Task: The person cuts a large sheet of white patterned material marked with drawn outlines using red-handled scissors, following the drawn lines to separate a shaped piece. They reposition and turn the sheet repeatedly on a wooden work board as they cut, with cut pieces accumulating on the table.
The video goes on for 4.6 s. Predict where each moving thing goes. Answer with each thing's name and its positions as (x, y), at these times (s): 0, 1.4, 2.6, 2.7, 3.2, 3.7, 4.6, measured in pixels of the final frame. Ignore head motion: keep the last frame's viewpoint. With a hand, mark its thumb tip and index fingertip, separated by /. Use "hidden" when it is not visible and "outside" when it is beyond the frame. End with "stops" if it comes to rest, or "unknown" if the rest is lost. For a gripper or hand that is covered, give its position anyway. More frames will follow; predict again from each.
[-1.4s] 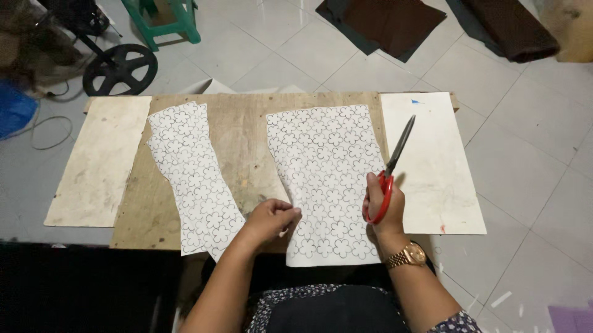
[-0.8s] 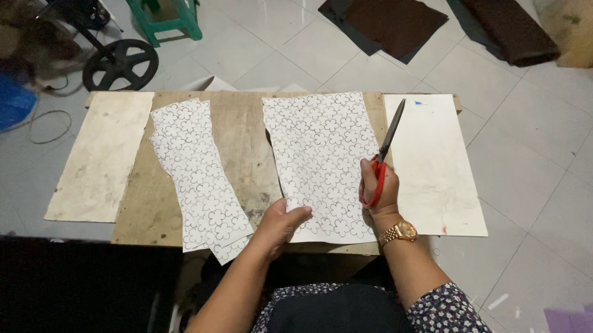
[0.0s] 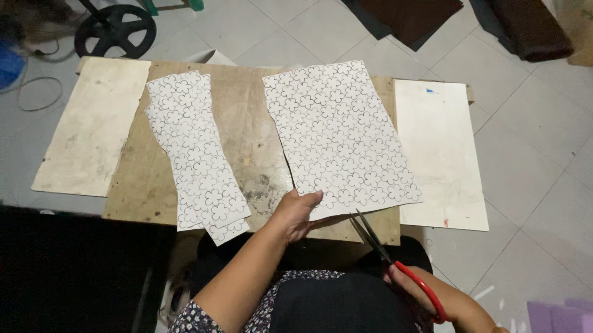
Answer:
red-handled scissors: (388, 259) (360, 237) (360, 238) (359, 239) (356, 232) (355, 233) (350, 228)
large white flower-patterned sheet: (338, 139) (338, 134) (338, 134) (338, 134) (339, 142) (339, 143) (342, 151)
left hand: (322, 191)/(328, 187) (333, 198)/(328, 187) (333, 199)/(327, 188) (333, 198)/(327, 188) (334, 212)/(331, 197) (335, 211)/(331, 197) (322, 186)/(318, 183)
right hand: (393, 264)/(390, 286) (360, 242)/(353, 267) (356, 242)/(362, 278) (356, 243)/(361, 276) (357, 234)/(353, 264) (355, 237)/(356, 269) (351, 231)/(350, 263)

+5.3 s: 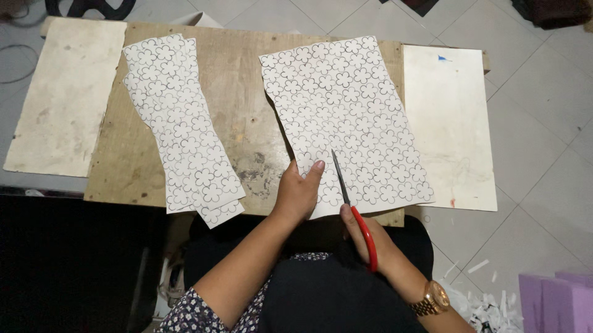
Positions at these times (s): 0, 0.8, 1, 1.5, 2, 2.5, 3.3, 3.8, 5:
red-handled scissors: (349, 204) (348, 211) (349, 211) (348, 203) (347, 204) (346, 208) (340, 201) (341, 204) (338, 198)
large white flower-patterned sheet: (341, 126) (342, 129) (343, 132) (341, 136) (341, 136) (341, 140) (345, 148) (346, 149) (343, 156)
left hand: (321, 163)/(320, 157) (310, 145)/(314, 150) (317, 141)/(316, 137) (318, 151)/(318, 146) (318, 151)/(317, 147) (308, 144)/(311, 147) (315, 155)/(315, 150) (313, 158)/(312, 151) (310, 150)/(307, 145)
right hand: (346, 207)/(347, 239) (342, 215)/(349, 245) (345, 214)/(347, 245) (347, 207)/(342, 232) (345, 207)/(342, 238) (340, 212)/(342, 241) (339, 202)/(326, 224) (342, 205)/(339, 236) (339, 199)/(328, 231)

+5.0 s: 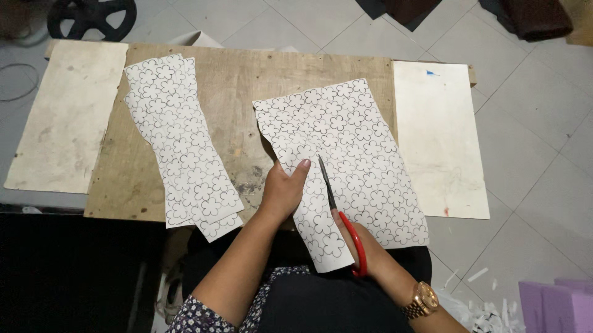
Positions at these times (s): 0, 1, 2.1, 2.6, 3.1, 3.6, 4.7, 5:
large white flower-patterned sheet: (339, 167) (342, 170) (339, 174) (340, 174) (342, 177) (343, 177) (340, 179) (345, 181)
left hand: (307, 162)/(304, 157) (309, 163)/(306, 159) (307, 173)/(306, 169) (306, 173)/(306, 170) (290, 142)/(296, 156) (305, 149)/(303, 142) (303, 152)/(303, 149) (313, 160)/(315, 155)
right hand: (336, 210)/(326, 242) (335, 225)/(326, 242) (334, 210)/(324, 239) (333, 213)/(327, 243) (325, 236)/(322, 237) (335, 208)/(326, 235) (330, 213)/(322, 236) (334, 209)/(320, 230)

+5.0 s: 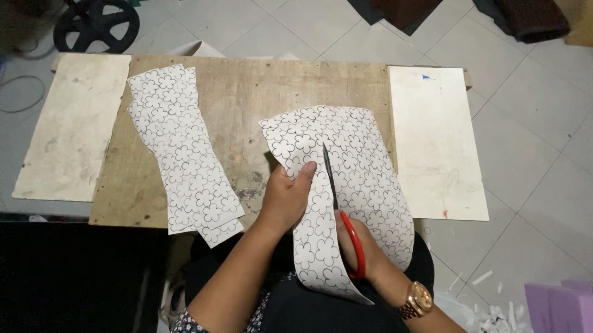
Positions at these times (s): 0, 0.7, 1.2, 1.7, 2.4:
left hand: (313, 165)/(315, 159) (313, 165)/(323, 161) (304, 166)/(313, 169) (319, 174)/(317, 175) (322, 179)/(323, 177)
right hand: (335, 212)/(321, 234) (327, 227)/(318, 232) (341, 216)/(322, 227) (344, 210)/(321, 221) (345, 207)/(317, 216)

